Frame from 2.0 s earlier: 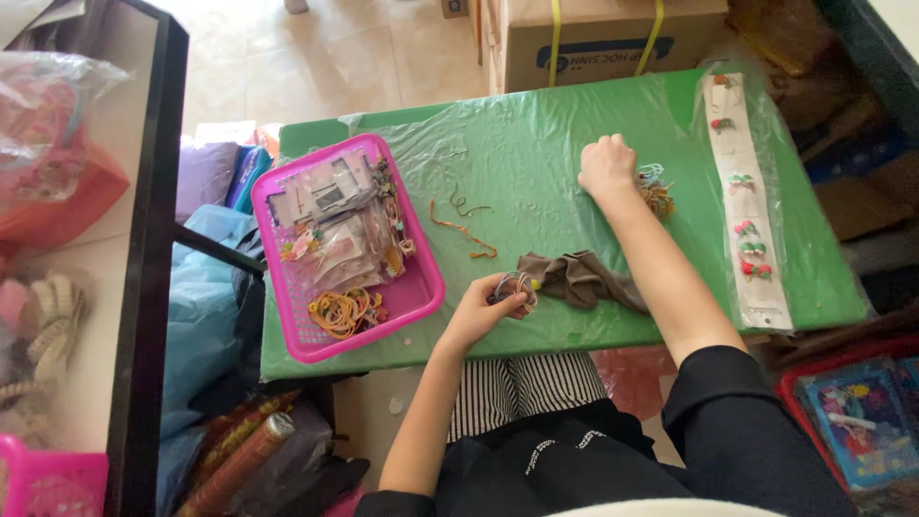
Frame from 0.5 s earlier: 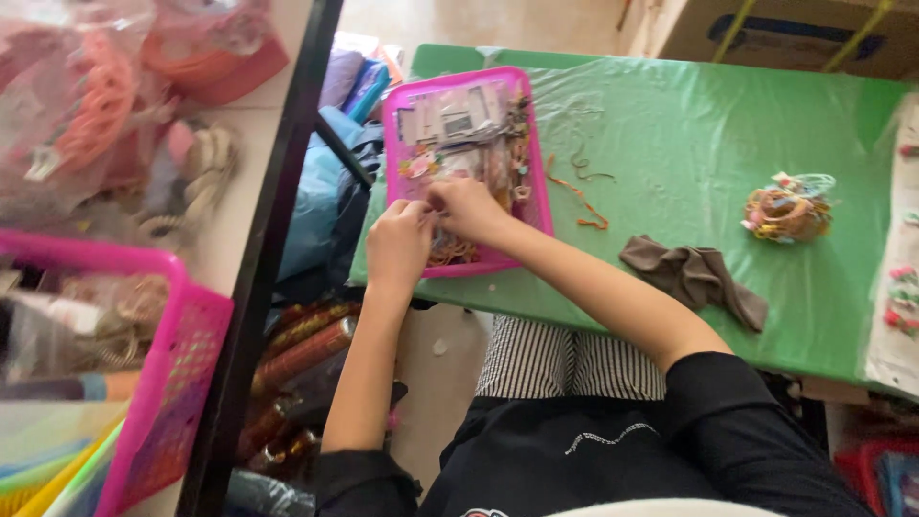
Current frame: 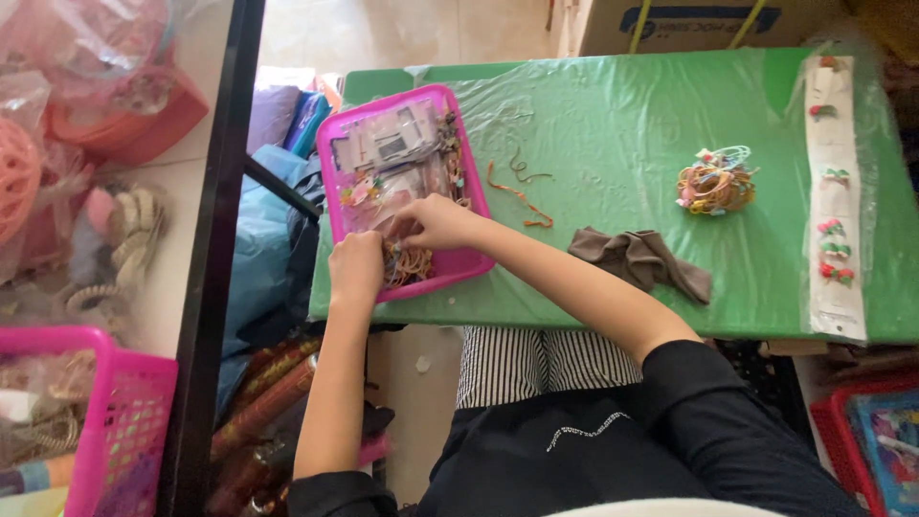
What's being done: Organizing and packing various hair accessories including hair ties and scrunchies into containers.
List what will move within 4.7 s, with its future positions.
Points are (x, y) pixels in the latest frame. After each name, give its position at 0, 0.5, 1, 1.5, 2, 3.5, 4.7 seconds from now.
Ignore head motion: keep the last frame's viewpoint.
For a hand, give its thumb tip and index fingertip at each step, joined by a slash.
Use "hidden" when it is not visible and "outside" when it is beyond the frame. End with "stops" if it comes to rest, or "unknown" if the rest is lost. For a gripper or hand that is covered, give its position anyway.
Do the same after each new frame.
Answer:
large bundle of colorful hair ties: (715, 184) (715, 184) (699, 181) (556, 203) (434, 247) (421, 257) (421, 257)
long white card of hair accessories: (834, 197) (834, 197) (834, 197) (834, 197) (834, 197) (827, 191) (645, 191)
left hand: (372, 242)/(376, 244) (518, 238)/(511, 225) (632, 260)/(626, 247) (554, 221)/(539, 185) (424, 266)/(417, 238) (670, 266)/(668, 230) (567, 145)/(550, 61)
right hand: (403, 243)/(393, 231) (659, 156)/(670, 132) (703, 196)/(712, 168) (571, 224)/(561, 190) (457, 259)/(451, 236) (789, 233)/(872, 198) (664, 205)/(702, 117)

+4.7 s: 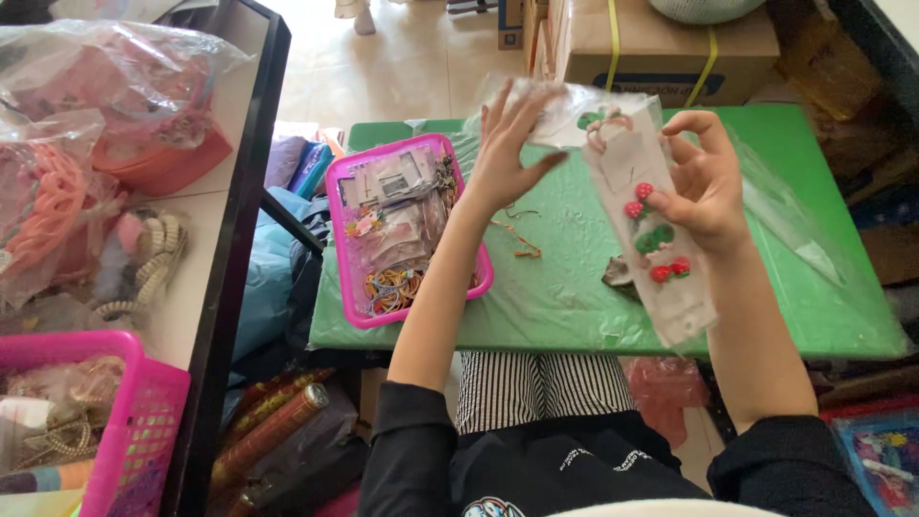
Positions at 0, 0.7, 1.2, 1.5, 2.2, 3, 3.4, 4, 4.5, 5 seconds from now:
long white card of hair accessories: (632, 187) (429, 193) (420, 212) (426, 210) (422, 224) (426, 213) (431, 210) (439, 208) (432, 203) (425, 206)
left hand: (562, 159)/(546, 88) (447, 211)/(428, 179) (431, 223)/(391, 191) (434, 229)/(415, 205) (423, 220)/(407, 197) (430, 248)/(413, 221) (402, 238)/(393, 210) (399, 231)/(391, 216) (403, 236)/(394, 212) (400, 237)/(390, 207)
right hand: (649, 198)/(674, 126) (458, 178)/(475, 127) (442, 237)/(440, 203) (447, 245)/(443, 217) (445, 221)/(440, 204) (434, 226)/(453, 204) (432, 233)/(455, 185) (438, 236)/(456, 201) (431, 240)/(448, 204) (431, 230)/(445, 189)

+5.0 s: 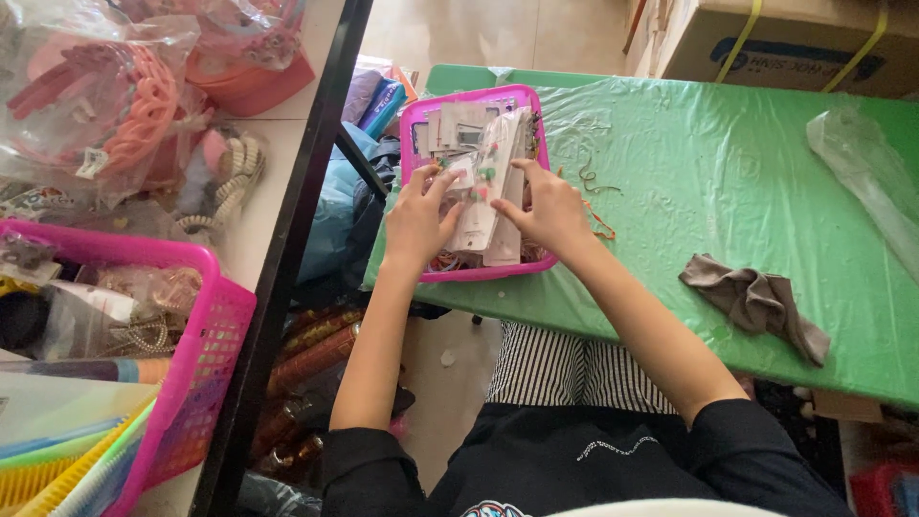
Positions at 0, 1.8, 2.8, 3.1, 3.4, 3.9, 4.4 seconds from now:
pink plastic basket of accessories: (475, 182) outside outside hidden hidden hidden hidden
left hand: (460, 208)/(455, 175) outside outside outside outside outside outside
right hand: (493, 206)/(515, 164) (473, 497)/(449, 464) outside outside outside outside outside

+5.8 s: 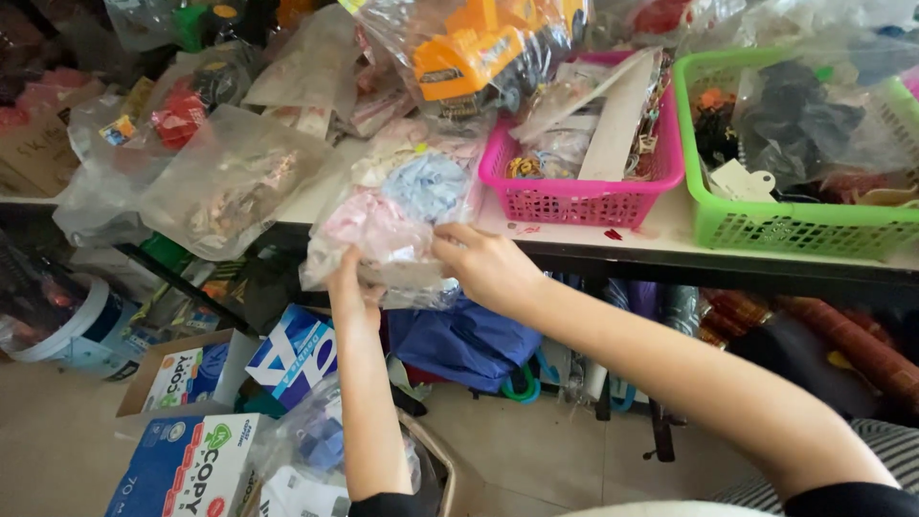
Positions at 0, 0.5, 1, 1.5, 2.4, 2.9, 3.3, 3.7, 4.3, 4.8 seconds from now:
bagged orange toy truck: (488, 50) (450, 47) outside outside hidden hidden outside hidden hidden hidden
white tray of scrunchies: (402, 204) (386, 234) (395, 216) (387, 191) (379, 322) (565, 327) outside outside outside outside
clear plastic bag with yellow sticker: (396, 215) (381, 242) (390, 225) (384, 203) (386, 343) (586, 365) outside outside outside outside
left hand: (352, 248)/(357, 246) (349, 280)/(355, 271) (355, 273)/(350, 266) (349, 240)/(354, 237) (426, 439)/(419, 408) (460, 387)/(483, 351) outside/(776, 358) outside outside outside
right hand: (450, 274)/(438, 253) (412, 166)/(397, 152) (541, 37)/(544, 19) (572, 28)/(548, 7) (508, 395)/(478, 318) (729, 395)/(672, 321) outside outside outside outside

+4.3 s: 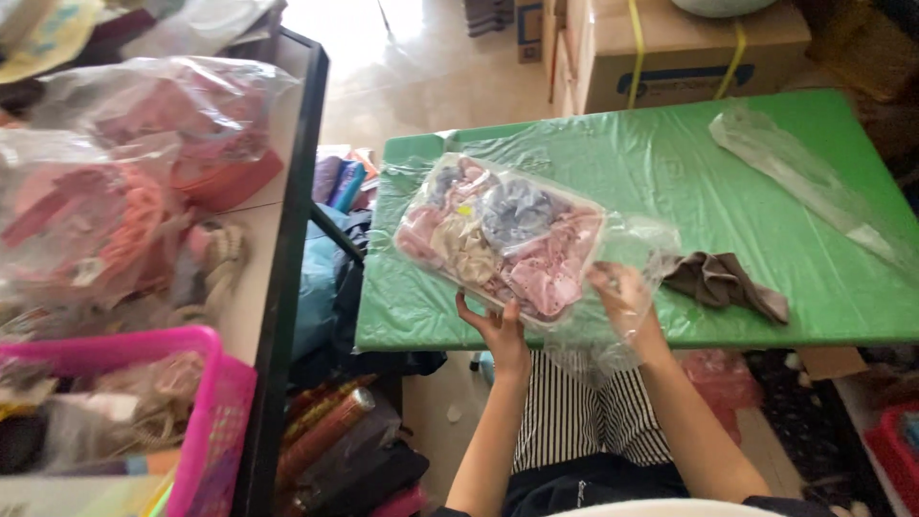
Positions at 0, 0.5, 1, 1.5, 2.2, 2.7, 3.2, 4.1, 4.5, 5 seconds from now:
white tray of scrunchies: (498, 238) (502, 225) (543, 231) (556, 223) (626, 169) (650, 153) (596, 170) (583, 170) stops
clear plastic bag with yellow sticker: (528, 251) (534, 233) (572, 236) (585, 223) (456, 171) (453, 153) (442, 156) (423, 163) stops
pink scrunchie: (544, 281) (544, 281) (544, 281) (544, 281) (544, 281) (544, 281) (544, 281) (544, 281) (573, 204) (506, 240)
left hand: (513, 301)/(462, 290) (532, 294)/(471, 286) (442, 270)/(443, 264) (454, 238)/(458, 238) (352, 193)/(355, 188) (362, 200)/(365, 195) (366, 214)/(370, 216) (518, 239)/(523, 245) (541, 237)/(530, 239) (486, 258)/(478, 240)
right hand: (590, 277)/(601, 264) (597, 254)/(601, 249) (642, 237)/(626, 243) (655, 223)/(633, 229) (724, 195)/(703, 203) (705, 216)/(694, 216) (611, 237)/(597, 248) (613, 201)/(611, 191) (593, 194)/(596, 188) (524, 234)/(523, 216)

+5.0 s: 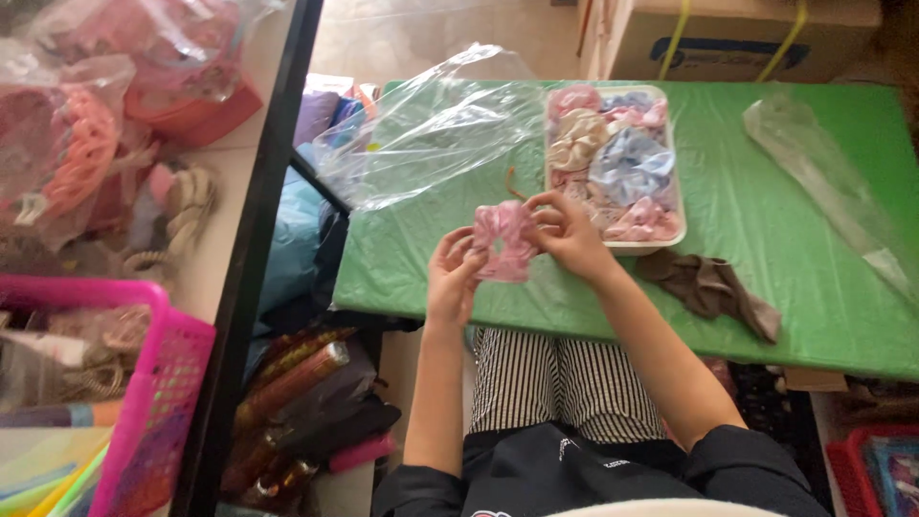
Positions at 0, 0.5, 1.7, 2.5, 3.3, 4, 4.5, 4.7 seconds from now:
pink scrunchie: (504, 240) (470, 257) hidden (481, 244) (481, 244) hidden hidden hidden
white floral scrunchie: (592, 205) (592, 205) (501, 256) (467, 265) (461, 260) hidden hidden hidden
light blue satin scrunchie: (632, 164) (632, 164) (632, 164) (632, 164) (626, 159) (471, 263) (481, 251) (479, 247)
left hand: (481, 252)/(474, 229) (451, 255)/(442, 243) (476, 245)/(480, 239) (441, 249)/(433, 244) (557, 220)/(550, 207) (445, 259)/(428, 243) (476, 259)/(465, 240) (480, 253)/(470, 235)
right hand: (526, 231)/(528, 209) (503, 242)/(505, 232) (522, 231)/(512, 234) (501, 240)/(505, 227) (656, 142)/(654, 146) (476, 252)/(490, 222) (499, 226)/(500, 210) (516, 214)/(511, 198)

